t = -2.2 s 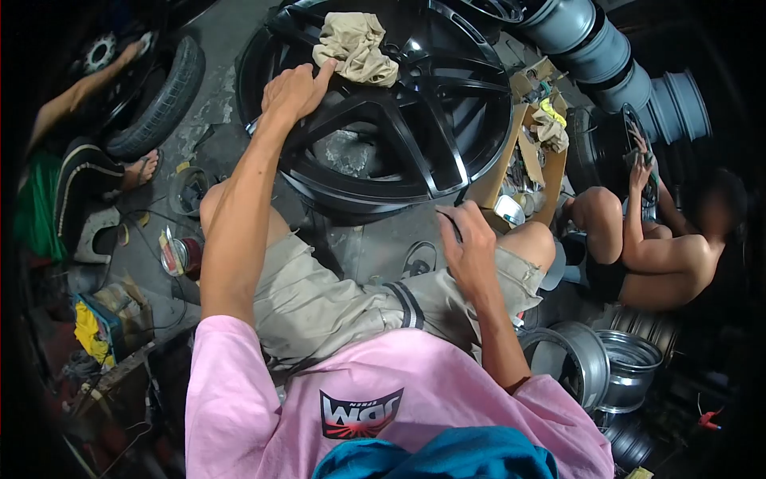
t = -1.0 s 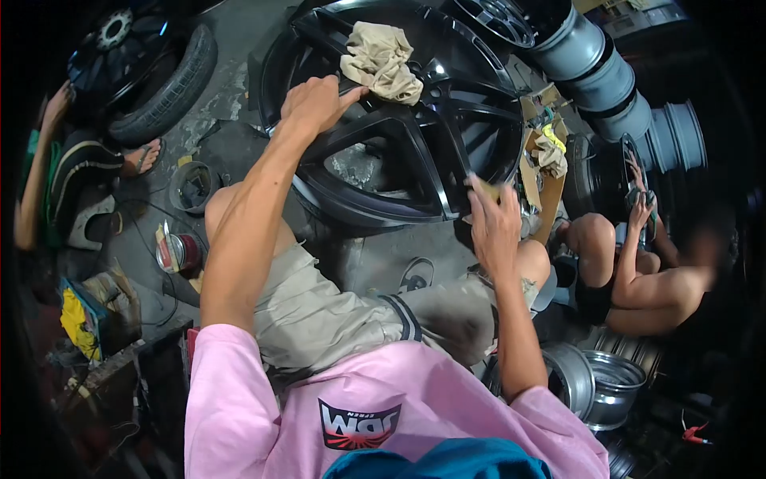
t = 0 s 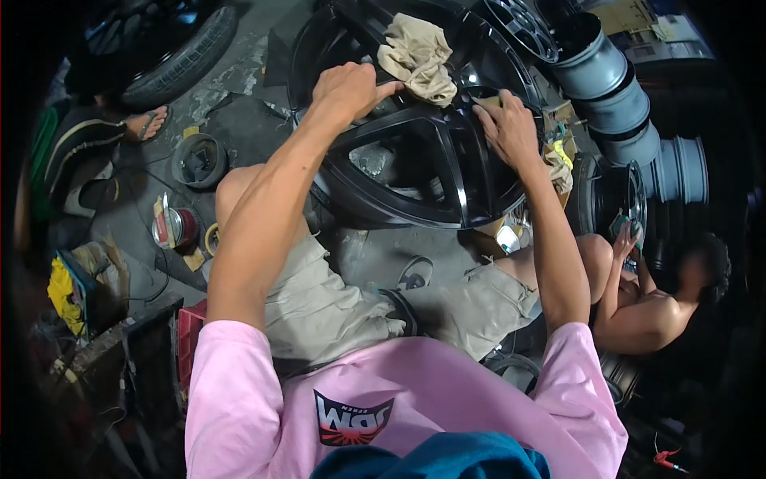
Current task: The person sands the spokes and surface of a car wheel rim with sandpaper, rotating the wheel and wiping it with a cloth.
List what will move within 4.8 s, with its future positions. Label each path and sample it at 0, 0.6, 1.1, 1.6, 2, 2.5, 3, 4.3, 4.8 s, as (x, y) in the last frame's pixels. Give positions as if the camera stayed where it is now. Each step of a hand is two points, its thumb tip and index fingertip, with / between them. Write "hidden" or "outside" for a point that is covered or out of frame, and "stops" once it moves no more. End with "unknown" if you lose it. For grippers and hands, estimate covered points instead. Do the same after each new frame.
small piece of sandpaper: (488, 104) (474, 130) (484, 184) (536, 223) (558, 145) (519, 120) (516, 128) (480, 246) (526, 190)
left hand: (404, 88)/(361, 87) (404, 88)/(360, 85) (405, 90)/(360, 85) (402, 89)/(360, 82) (405, 127)/(364, 76) (387, 147)/(387, 72) (364, 134)/(384, 63) unknown
right hand: (481, 113)/(480, 102) (468, 149)/(461, 134) (481, 206)/(478, 192) (524, 232)/(527, 218) (552, 143)/(555, 138) (515, 114)/(515, 117) (513, 121)/(510, 129) (470, 257)/(469, 240) (524, 206)/(524, 189)

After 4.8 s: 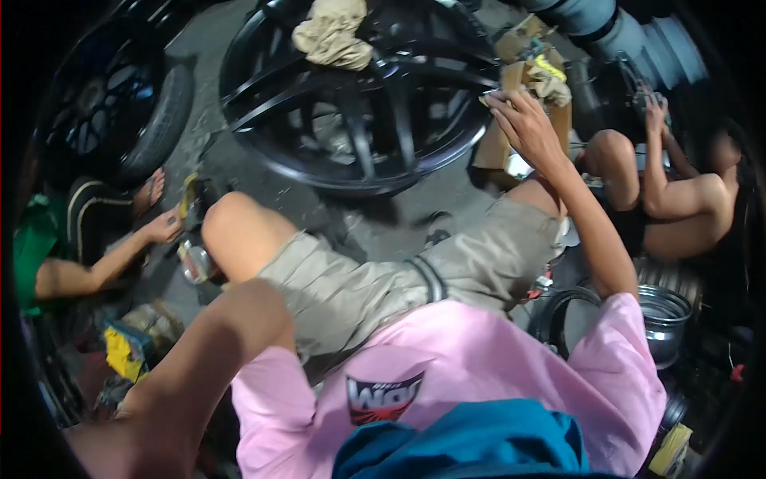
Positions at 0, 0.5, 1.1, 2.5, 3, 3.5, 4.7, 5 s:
small piece of sandpaper: (491, 98) (463, 127) (456, 132) (459, 123) (438, 147) (414, 176) (411, 92) (407, 118)
left hand: (51, 171)/(93, 86) (42, 205)/(74, 117) (53, 215)/(79, 135) (94, 159)/(131, 89) (90, 136)/(133, 67) (90, 104)/(143, 40) outside outside
right hand: (496, 116)/(489, 99) (476, 132)/(471, 123) (471, 138)/(462, 128) (455, 134)/(456, 130) (410, 193)/(419, 146) (413, 199)/(416, 160) (406, 98)/(405, 96) (403, 133)/(409, 126)

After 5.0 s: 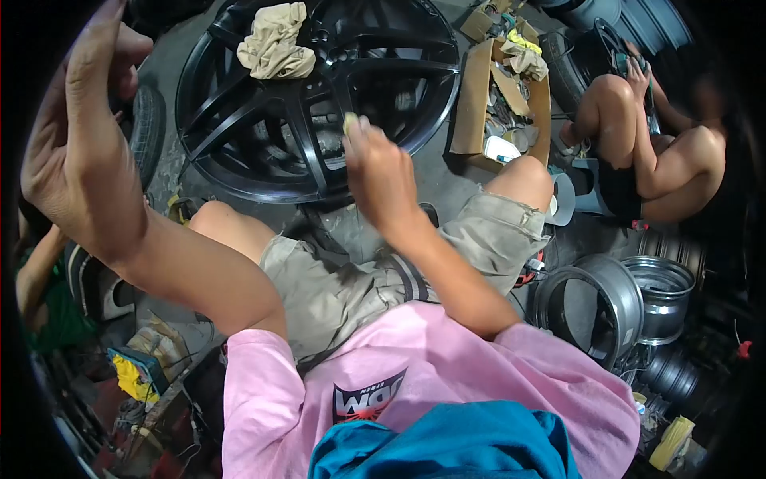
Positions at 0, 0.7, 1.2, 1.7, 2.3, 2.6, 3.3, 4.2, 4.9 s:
black alloy wheel rim: (317, 84) (317, 84) (317, 84) (312, 84) (310, 77) (326, 76) (322, 77) (323, 79) (332, 74)
small piece of sandpaper: (351, 121) (354, 151) (371, 160) (408, 30) (407, 26) (416, 34) (442, 60) (349, 101) (351, 92)
right hand: (348, 138)/(354, 129) (358, 172)/(359, 150) (383, 161)/(382, 166) (416, 35)/(414, 29) (401, 23)/(405, 30) (422, 53)/(428, 66) (421, 57)/(418, 57) (338, 89)/(362, 80) (338, 95)/(360, 75)

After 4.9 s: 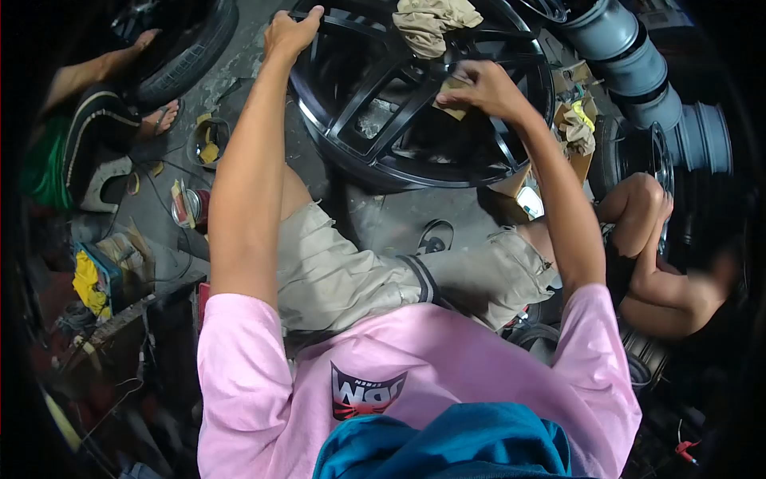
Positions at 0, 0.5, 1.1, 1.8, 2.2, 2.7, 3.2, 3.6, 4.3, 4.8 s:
small piece of sandpaper: (452, 98) (495, 152) (462, 126) (528, 169) (520, 184) (523, 189) (539, 183) (537, 178) (540, 183) (540, 190)
left hand: (318, 10)/(282, 16) (320, 9)/(303, 27) (310, 7)/(288, 25) (316, 9)/(286, 23) (307, 9)/(284, 25) (307, 9)/(279, 25) stops
right hand: (442, 95)/(467, 88) (488, 150)/(511, 148) (456, 117)/(472, 105) (523, 170)/(546, 177) (515, 186)/(517, 171) (522, 199)/(520, 184) (531, 186)/(530, 168) (527, 190)/(526, 167) (532, 192)/(533, 178) (533, 194)/(533, 181)

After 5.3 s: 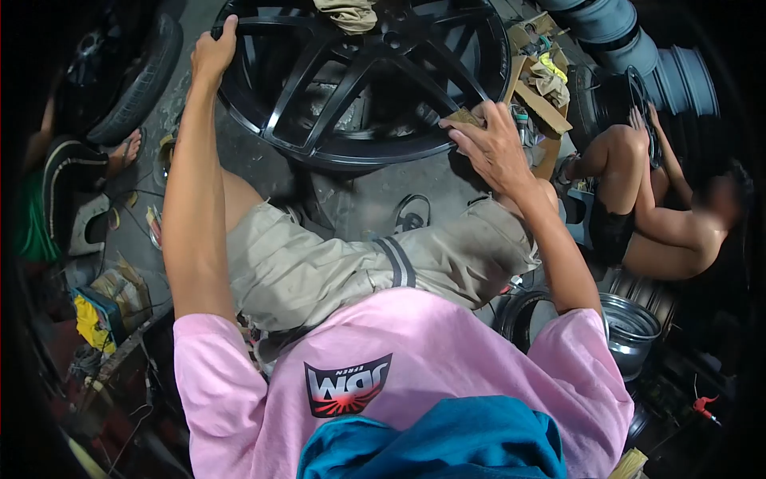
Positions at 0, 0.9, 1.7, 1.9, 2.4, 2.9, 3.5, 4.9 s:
black alloy wheel rim: (363, 55) (362, 54) (363, 54) (363, 51) (363, 52) (365, 52) (369, 41) (369, 41)
small piece of sandpaper: (462, 121) (447, 113) (387, 140) (358, 141) (336, 150) (345, 153) (389, 153) (434, 90)
left hand: (237, 14)/(212, 34) (232, 15)/(213, 33) (233, 16)/(213, 36) (233, 15)/(212, 34) (234, 19)/(211, 38) (237, 19)/(208, 37) (400, 126)/(394, 114) (373, 182)/(373, 142)
right hand: (456, 137)/(447, 120) (439, 130)/(443, 124) (399, 152)/(394, 142) (361, 147)/(363, 141) (349, 169)/(339, 153) (355, 175)/(343, 158) (385, 178)/(382, 162) (438, 109)/(433, 90)

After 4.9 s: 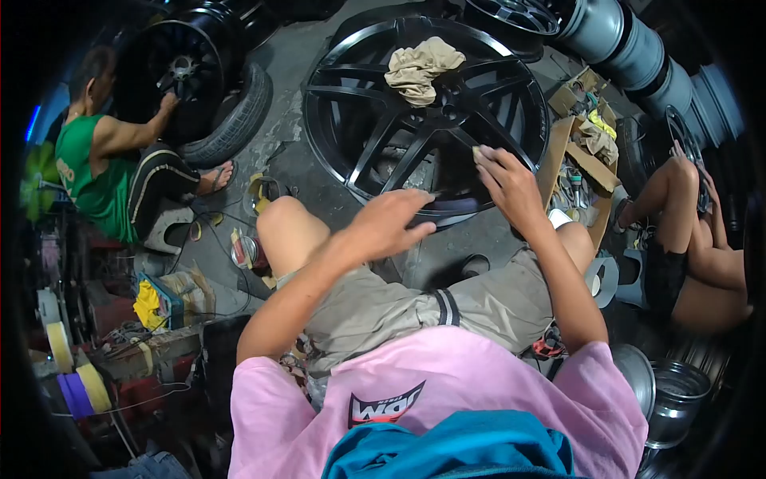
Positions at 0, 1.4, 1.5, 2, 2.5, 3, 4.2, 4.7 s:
black alloy wheel rim: (425, 117) (427, 115) (428, 113) (424, 115) (424, 117) (411, 116) stops
small piece of sandpaper: (479, 154) (492, 125) (485, 132) (480, 131) (489, 120) (446, 112) stops
left hand: (430, 229)/(431, 197) (312, 107)/(310, 136) (311, 94)/(307, 121) (354, 91)/(316, 77) (407, 143)/(364, 95) (391, 95)/(370, 87) (392, 94)/(358, 130) (393, 97)/(361, 129)
right hand: (483, 171)/(478, 154) (487, 121)/(491, 128) (481, 129)/(485, 135) (477, 136)/(478, 123) (488, 126)/(486, 111) (445, 126)/(442, 111) (441, 131)/(433, 117) (445, 132)/(431, 121)

